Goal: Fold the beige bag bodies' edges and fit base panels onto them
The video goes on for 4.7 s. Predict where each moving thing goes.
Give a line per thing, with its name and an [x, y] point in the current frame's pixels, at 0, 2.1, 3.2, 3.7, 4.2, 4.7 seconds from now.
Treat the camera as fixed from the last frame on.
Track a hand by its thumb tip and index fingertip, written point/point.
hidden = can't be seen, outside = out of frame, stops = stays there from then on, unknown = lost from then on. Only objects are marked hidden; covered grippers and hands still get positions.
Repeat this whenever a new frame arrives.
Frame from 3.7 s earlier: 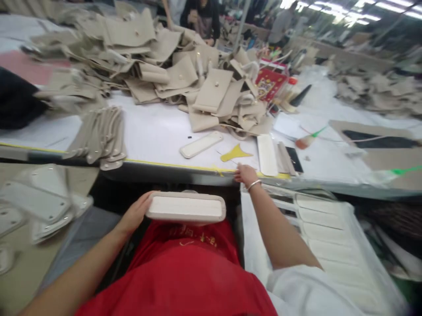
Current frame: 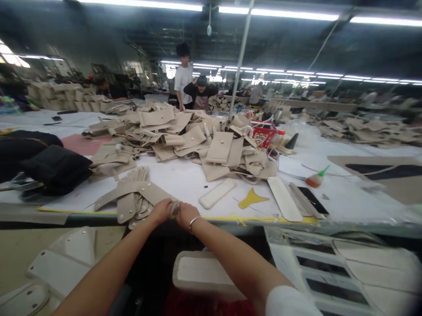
beige studded base panel: [175, 209] [259, 253] [215, 271] [214, 272] [213, 273] [220, 272]
left hand: [173, 203]/[172, 207] [197, 257]/[208, 249] [185, 269]/[178, 266] [182, 269]/[176, 267] [182, 273]/[177, 270] [184, 268]/[179, 276]

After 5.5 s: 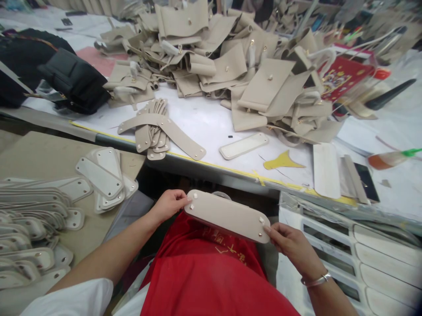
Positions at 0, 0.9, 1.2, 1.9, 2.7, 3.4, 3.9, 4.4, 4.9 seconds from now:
beige bag body with handle: [224, 226] [234, 232] [224, 226] [226, 224] [224, 225] [223, 227] [224, 224] stops
left hand: [193, 199]/[186, 205] [226, 217]/[231, 196] [261, 245]/[267, 218] [264, 245]/[267, 221] [262, 245]/[266, 222] [195, 196]/[188, 198] [191, 200]/[184, 204] stops
right hand: [264, 226]/[272, 240] [268, 230]/[272, 239] [269, 231]/[271, 239] [271, 229]/[274, 240] [268, 230]/[274, 241] [250, 220]/[261, 199] [193, 216]/[201, 189] [193, 219]/[200, 191] [193, 217]/[199, 192]

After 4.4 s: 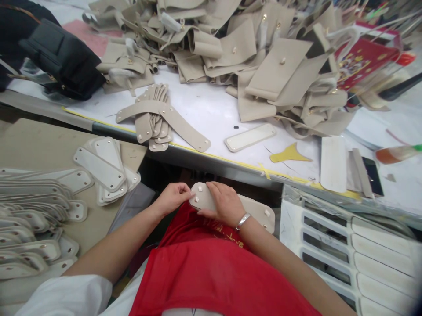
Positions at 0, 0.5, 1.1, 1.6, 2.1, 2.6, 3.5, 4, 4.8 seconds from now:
right hand: [199, 213]/[206, 184] [199, 210]/[205, 186] [194, 208]/[202, 186] [193, 206]/[200, 184] [193, 204]/[199, 184] [198, 213]/[202, 183] [221, 220]/[224, 193] [219, 219]/[225, 192] [227, 196]/[230, 198]

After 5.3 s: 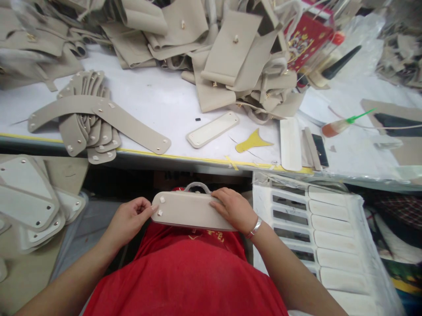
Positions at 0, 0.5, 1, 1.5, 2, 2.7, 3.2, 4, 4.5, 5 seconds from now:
beige bag body with handle: [194, 224] [198, 227] [195, 229] [196, 229] [196, 233] [194, 231] [193, 233] [198, 227] [197, 223] [188, 208]
beige studded base panel: [196, 211] [199, 212] [196, 215] [198, 215] [197, 219] [196, 217] [195, 218] [199, 215] [198, 213] [216, 215]
left hand: [157, 206]/[150, 215] [162, 210]/[148, 220] [160, 210]/[150, 221] [162, 213]/[148, 221] [159, 216]/[149, 225] [158, 214]/[149, 222] [161, 216]/[153, 208] [159, 212]/[152, 209] [167, 215]/[157, 226] [227, 237]/[216, 246]
right hand: [211, 203]/[211, 197] [219, 208]/[216, 198] [212, 237]/[212, 202] [210, 237]/[211, 203] [209, 240]/[209, 209] [202, 237]/[203, 205] [200, 238]/[199, 205] [211, 236]/[209, 204] [209, 233]/[209, 200] [212, 227]/[210, 200]

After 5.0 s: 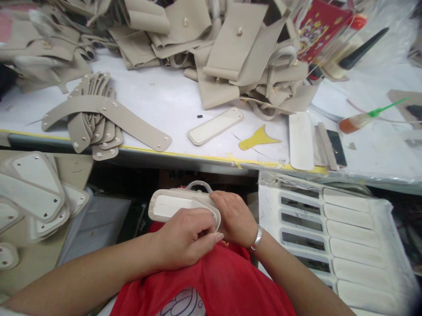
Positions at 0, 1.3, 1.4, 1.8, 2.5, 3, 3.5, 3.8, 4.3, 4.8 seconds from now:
beige bag body with handle: [185, 205] [186, 216] [186, 215] [186, 218] [184, 223] [185, 220] [187, 222] [192, 226] [196, 227] [199, 229]
beige studded base panel: [212, 213] [191, 207] [191, 207] [188, 207] [185, 213] [186, 212] [189, 209] [192, 211] [196, 213] [201, 212]
left hand: [220, 236]/[209, 245] [151, 201]/[147, 211] [151, 201]/[147, 211] [150, 203]/[142, 211] [146, 206]/[142, 213] [145, 204]/[141, 212] [148, 202]/[143, 204] [175, 216]/[183, 187] [196, 225]/[196, 198] [184, 218]/[191, 197]
right hand: [209, 226]/[209, 198] [177, 223]/[179, 193] [176, 223]/[179, 193] [174, 223]/[179, 194] [149, 221]/[158, 195] [147, 219]/[155, 191] [193, 205]/[198, 194] [206, 209]/[211, 197] [208, 208]/[215, 204] [219, 226]/[226, 199]

